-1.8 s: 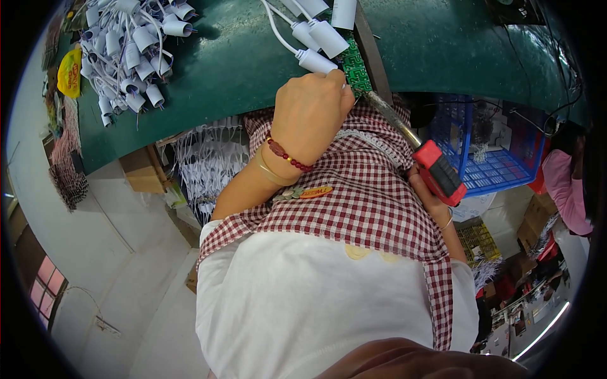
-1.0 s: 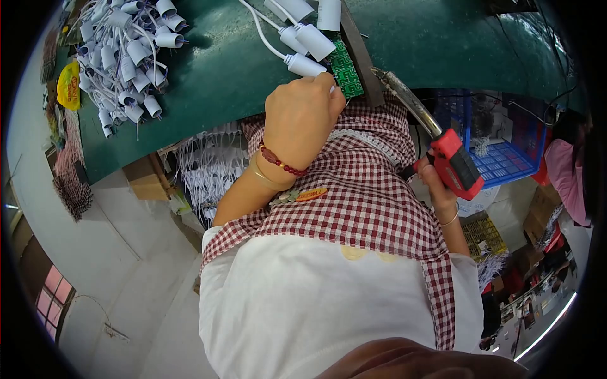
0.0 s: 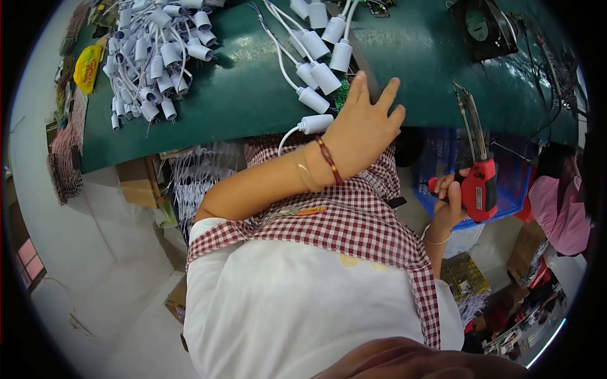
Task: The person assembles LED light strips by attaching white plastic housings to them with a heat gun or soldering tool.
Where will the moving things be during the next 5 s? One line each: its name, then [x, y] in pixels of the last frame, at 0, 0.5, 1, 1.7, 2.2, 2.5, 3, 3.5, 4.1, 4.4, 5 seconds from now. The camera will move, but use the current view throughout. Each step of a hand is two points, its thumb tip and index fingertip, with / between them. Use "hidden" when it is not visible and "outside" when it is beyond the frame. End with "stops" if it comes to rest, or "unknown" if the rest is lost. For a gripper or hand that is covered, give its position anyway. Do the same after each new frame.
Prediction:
red soldering gun: [479, 187] [488, 179] [491, 175] [505, 135] [519, 152] [531, 147] [520, 161] [525, 170] [515, 175] stops
long dark bar: [365, 76] [390, 55] [390, 55] [390, 55] [390, 55] [390, 55] [390, 55] [390, 55] [390, 55] [390, 55] [393, 72]
green circuit strip with white housings attached: [341, 87] [337, 75] [323, 63] [178, 253] [192, 211] hidden hidden hidden hidden hidden hidden
green circuit board strip: hidden hidden hidden hidden hidden hidden outside outside [398, 37] [346, 96] [330, 95]
left hand: [392, 126]/[397, 107] [317, 52]/[303, 56] [346, 60]/[333, 41] [175, 247]/[168, 249] [200, 205]/[194, 212] [167, 208]/[159, 217] outside outside [350, 32]/[372, 15] [324, 73]/[359, 77] [364, 59]/[401, 71]
right hand: [454, 182]/[463, 170] [463, 173]/[473, 161] [465, 165]/[474, 152] [472, 124]/[478, 101] [488, 140]/[491, 122] [514, 137]/[512, 120] [504, 156]/[505, 137] [507, 160]/[510, 144] [499, 167]/[501, 151] unknown

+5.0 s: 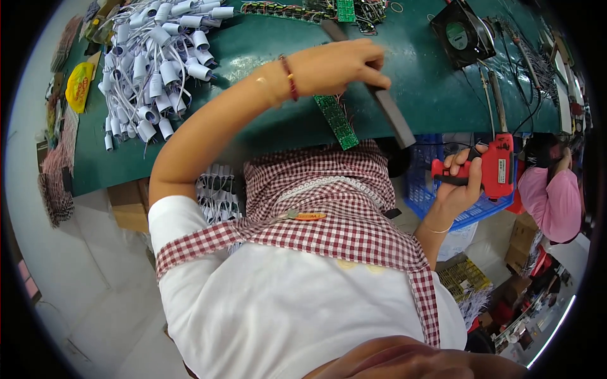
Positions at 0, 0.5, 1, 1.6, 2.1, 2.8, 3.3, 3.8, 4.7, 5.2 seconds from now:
red soldering gun: [497, 165] [498, 162] [490, 146] [476, 121] [401, 100] [398, 115] [398, 120] [401, 123] [413, 126] [399, 124]
long dark bar: [376, 85] [337, 93] [333, 103] stops
white plastic housing with cable: hidden hidden [195, 48] [278, 73] [278, 72] [285, 79] [290, 75] stops
left hand: [349, 76]/[383, 84] [336, 113]/[352, 108] [206, 73]/[216, 54] [288, 69]/[284, 67] [290, 73]/[286, 74] [288, 76]/[287, 78] stops

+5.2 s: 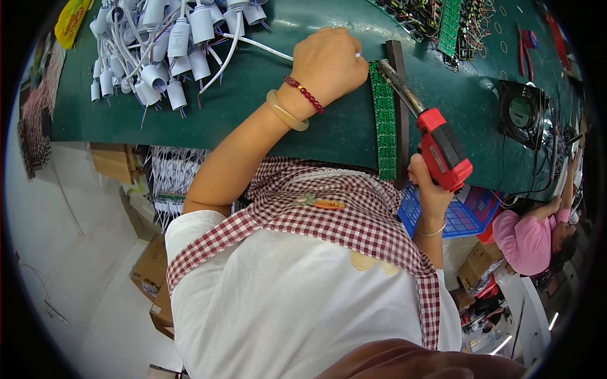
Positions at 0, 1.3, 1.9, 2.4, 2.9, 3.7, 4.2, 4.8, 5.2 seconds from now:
red soldering gun: [441, 147] hidden [536, 171] [534, 213] [504, 176] [443, 134] [459, 142] [463, 145] [465, 147]
white plastic housing with cable: [356, 57] [322, 54] [332, 49] [332, 60] [339, 56] [348, 60] stops
left hand: [357, 58]/[349, 59] [340, 58]/[330, 56] [346, 52]/[337, 50] [339, 62]/[327, 44] [349, 57]/[333, 55] [354, 57]/[342, 60] unknown

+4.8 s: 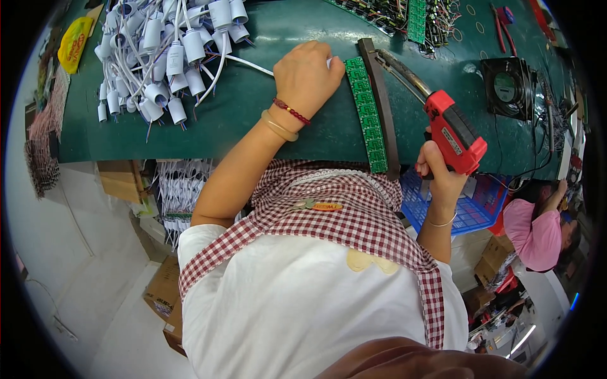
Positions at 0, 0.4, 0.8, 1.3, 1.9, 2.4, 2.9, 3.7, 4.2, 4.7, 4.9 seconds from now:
red soldering gun: [453, 131] [456, 132] [469, 136] [478, 141] [493, 140] [498, 148] [483, 144] [445, 144] [428, 139] stops
white plastic housing with cable: [329, 63] [328, 63] [322, 73] [344, 42] stops
white plastic housing with cable: hidden hidden hidden hidden hidden [317, 53] [317, 100] [327, 75] [332, 75] stops
left hand: [333, 59]/[324, 63] [333, 59]/[323, 64] [298, 80]/[294, 69] [347, 8]/outside outside [326, 53]/[311, 38] [320, 109]/[317, 96] [339, 76]/[333, 70] stops
right hand: [427, 142]/[430, 129] [430, 143]/[432, 129] [443, 143]/[446, 129] [450, 146]/[452, 130] [466, 144]/[467, 126] [475, 150]/[474, 133] [459, 151]/[457, 133] [420, 157]/[422, 141] [407, 154]/[411, 144] stops

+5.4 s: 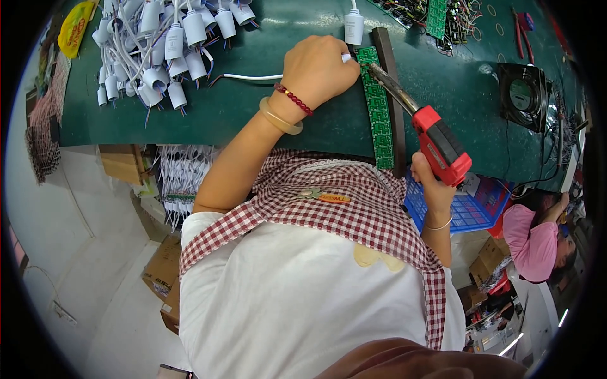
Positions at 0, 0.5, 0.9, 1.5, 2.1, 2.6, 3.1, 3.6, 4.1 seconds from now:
red soldering gun: [439, 144] [438, 143] [459, 148] [461, 149] [459, 150] [470, 153] [477, 160] [480, 161] [482, 159]
white plastic housing with cable: [345, 58] [344, 58] [342, 58] [340, 57] [339, 56] [343, 48] [372, 37] stops
left hand: [349, 61]/[342, 59] [350, 62]/[341, 58] [349, 61]/[340, 56] [348, 60]/[337, 55] [346, 60]/[335, 55] [342, 59]/[347, 49] outside outside [350, 72]/[341, 62]
right hand: [415, 154]/[417, 153] [412, 154]/[418, 145] [431, 156]/[436, 137] [433, 155]/[438, 139] [432, 156]/[436, 139] [443, 157]/[447, 140] [450, 161]/[454, 145] [453, 161]/[457, 145] [455, 161]/[458, 143]

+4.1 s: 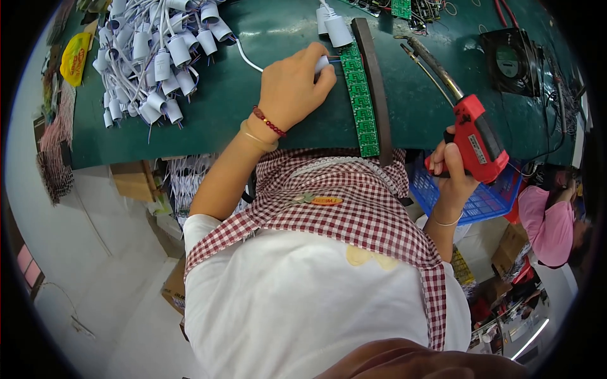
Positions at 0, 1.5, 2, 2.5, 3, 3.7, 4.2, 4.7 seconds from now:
red soldering gun: [478, 137] [433, 136] [432, 140] [428, 143] [431, 143] [439, 143] [432, 144] [437, 145]
right hand: [448, 143]/[450, 125] [410, 149]/[413, 140] [411, 153]/[415, 137] [405, 154]/[408, 154] [402, 156]/[408, 141] [412, 154]/[417, 136] stops

